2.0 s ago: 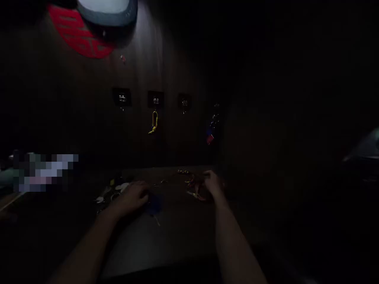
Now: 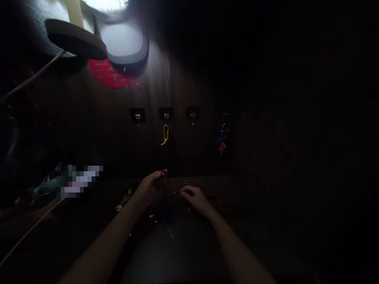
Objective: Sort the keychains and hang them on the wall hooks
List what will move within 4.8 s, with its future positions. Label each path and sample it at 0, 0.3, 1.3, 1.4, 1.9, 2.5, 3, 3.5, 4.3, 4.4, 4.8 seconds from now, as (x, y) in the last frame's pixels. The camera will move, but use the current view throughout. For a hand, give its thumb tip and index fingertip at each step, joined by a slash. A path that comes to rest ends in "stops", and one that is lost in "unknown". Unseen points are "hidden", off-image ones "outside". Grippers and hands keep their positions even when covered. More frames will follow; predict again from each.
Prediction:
red cord keychain: (167, 181) (158, 161) (166, 137) stops
red cord with gold beads: (184, 184) (184, 184) (184, 184) (184, 184) (184, 184) (184, 184) (184, 184) (185, 187) (168, 187) (168, 185) (169, 178)
left hand: (161, 174)/(166, 174) (156, 156)/(160, 152) (166, 129)/(166, 124) (166, 130)/(166, 126) (167, 148)/(165, 146) (172, 185)/(174, 183) (174, 201)/(179, 195) (166, 198)/(165, 200) (168, 183)/(170, 183) (169, 185)/(171, 182) (168, 176)/(170, 175)
right hand: (181, 192)/(178, 194) (182, 192)/(179, 194) (182, 194)/(177, 196) (182, 194)/(177, 196) (182, 194)/(177, 196) (185, 190)/(181, 192) (200, 180)/(197, 181) (188, 192)/(189, 187) (173, 198)/(172, 198) (170, 202)/(168, 202) (190, 188)/(186, 187)

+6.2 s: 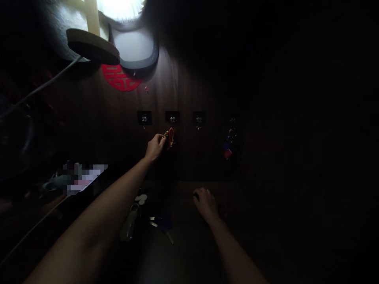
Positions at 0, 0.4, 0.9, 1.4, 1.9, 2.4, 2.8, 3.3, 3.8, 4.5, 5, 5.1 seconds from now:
reddish-brown braided cord keychain: (221, 211) (221, 211) (221, 211) (221, 211) (203, 213) (205, 211) (175, 208) (170, 206) (163, 200) (168, 192) (173, 162) (170, 150)
left hand: (165, 138)/(165, 137) (163, 152)/(165, 153) (163, 165)/(165, 164) (161, 187)/(164, 184) (168, 206)/(174, 204) (164, 202)/(168, 202) (167, 201)/(171, 200) (172, 197)/(174, 198) (167, 191)/(169, 189) (147, 180)/(147, 176) (130, 181)/(128, 178) (130, 181)/(129, 178)
right hand: (195, 197)/(192, 195) (195, 197)/(192, 195) (195, 197)/(192, 195) (195, 197)/(192, 195) (208, 187)/(205, 188) (208, 192)/(206, 196) (181, 200)/(177, 199) (180, 194)/(178, 196) (173, 197)/(173, 199) (176, 192)/(179, 194) (178, 162)/(182, 163) (174, 148)/(180, 149)

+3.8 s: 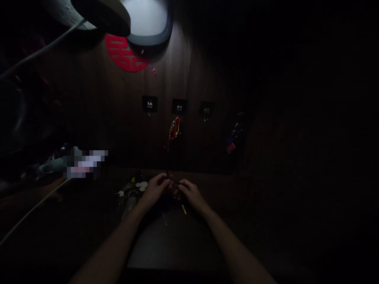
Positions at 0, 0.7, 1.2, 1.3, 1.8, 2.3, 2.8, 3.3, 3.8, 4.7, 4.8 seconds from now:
reddish-brown braided cord keychain: (173, 188) (178, 180) (185, 151) (183, 139) (179, 125) (178, 132) stops
black-headed keys on a ring: (156, 205) (156, 205) (156, 205) (156, 205) (156, 205) (156, 205) (156, 205) (156, 205) (179, 189) (176, 192) (175, 193)
blue fob keychain with key: (164, 207) (164, 207) (164, 207) (164, 207) (164, 207) (164, 207) (164, 207) (164, 207) (177, 197) (184, 197) (182, 197)
left hand: (171, 179)/(172, 178) (151, 168)/(151, 164) (133, 167)/(131, 164) (134, 167)/(132, 165) (136, 168)/(135, 166) (135, 168)/(134, 166) (124, 168)/(123, 165) (134, 165)/(135, 162) (142, 201)/(145, 200) (162, 191)/(174, 182) (157, 188)/(166, 175)
right hand: (177, 186)/(177, 187) (180, 181)/(183, 183) (185, 152)/(189, 153) (183, 137)/(187, 139) (176, 121)/(179, 122) (176, 143)/(180, 144) (174, 182)/(172, 181) (167, 194)/(164, 196) (186, 177)/(185, 188) (183, 184)/(179, 183) (181, 187)/(175, 184)

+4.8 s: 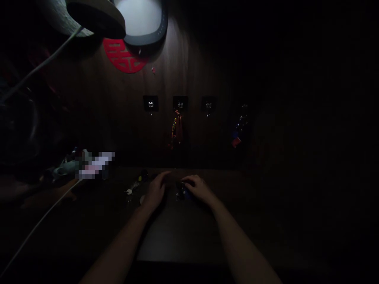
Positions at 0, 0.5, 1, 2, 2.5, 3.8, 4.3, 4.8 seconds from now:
black-headed keys on a ring: (181, 190) (180, 195) (179, 195) (190, 176) (210, 132) (204, 128) stops
left hand: (163, 186)/(171, 173) (161, 183)/(166, 179) (171, 192)/(171, 191) (163, 181)/(166, 176) (161, 180)/(163, 175) (160, 179)/(163, 175) (162, 181)/(165, 177) (169, 191)/(174, 188)
right hand: (186, 184)/(180, 182) (183, 189)/(181, 189) (180, 190)/(179, 189) (189, 165)/(190, 166) (212, 122)/(214, 125) (198, 160)/(197, 159) (195, 183)/(191, 182) (193, 187)/(190, 187)

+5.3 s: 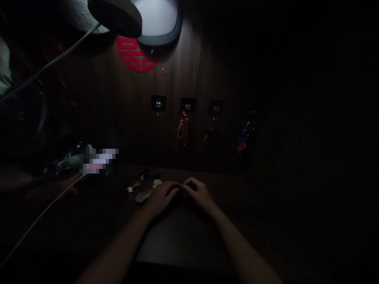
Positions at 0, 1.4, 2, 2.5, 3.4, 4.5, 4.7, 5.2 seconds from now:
blue fob keychain with key: (183, 192) (180, 193) (181, 191) (183, 190) (251, 134) (247, 135) stops
left hand: (177, 189)/(180, 186) (177, 186)/(177, 185) (178, 185)/(180, 185) (177, 183)/(179, 184) (177, 188)/(179, 186) (177, 189)/(180, 187) (177, 190)/(180, 188) (165, 181)/(167, 180)
right hand: (183, 185)/(183, 188) (180, 185)/(178, 185) (184, 181)/(184, 184) (186, 181)/(186, 183) (257, 122)/(259, 123) (222, 163)/(221, 159) (201, 173)/(200, 169) (189, 187)/(183, 185)

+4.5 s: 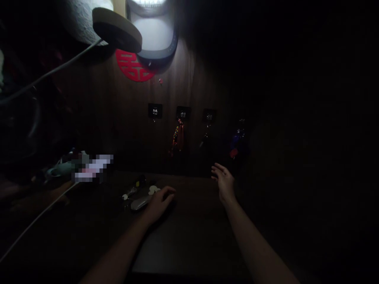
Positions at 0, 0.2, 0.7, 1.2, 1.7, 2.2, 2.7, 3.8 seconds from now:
gray fob keychain with white charm: (142, 201) (142, 201) (140, 201) (154, 200) (163, 209) (179, 205) (178, 206) (174, 205)
left hand: (173, 195)/(176, 193) (173, 195)/(176, 194) (161, 188)/(163, 186) (154, 188)/(156, 187) (159, 188)/(162, 182) (155, 191)/(156, 184) (162, 194)/(168, 192) (169, 184)/(175, 187)
right hand: (216, 169)/(215, 164) (196, 178)/(195, 174) (184, 193)/(179, 191) (182, 195)/(175, 194) (170, 203)/(167, 203) (186, 190)/(186, 195) (182, 190)/(181, 194) (176, 188)/(176, 191)

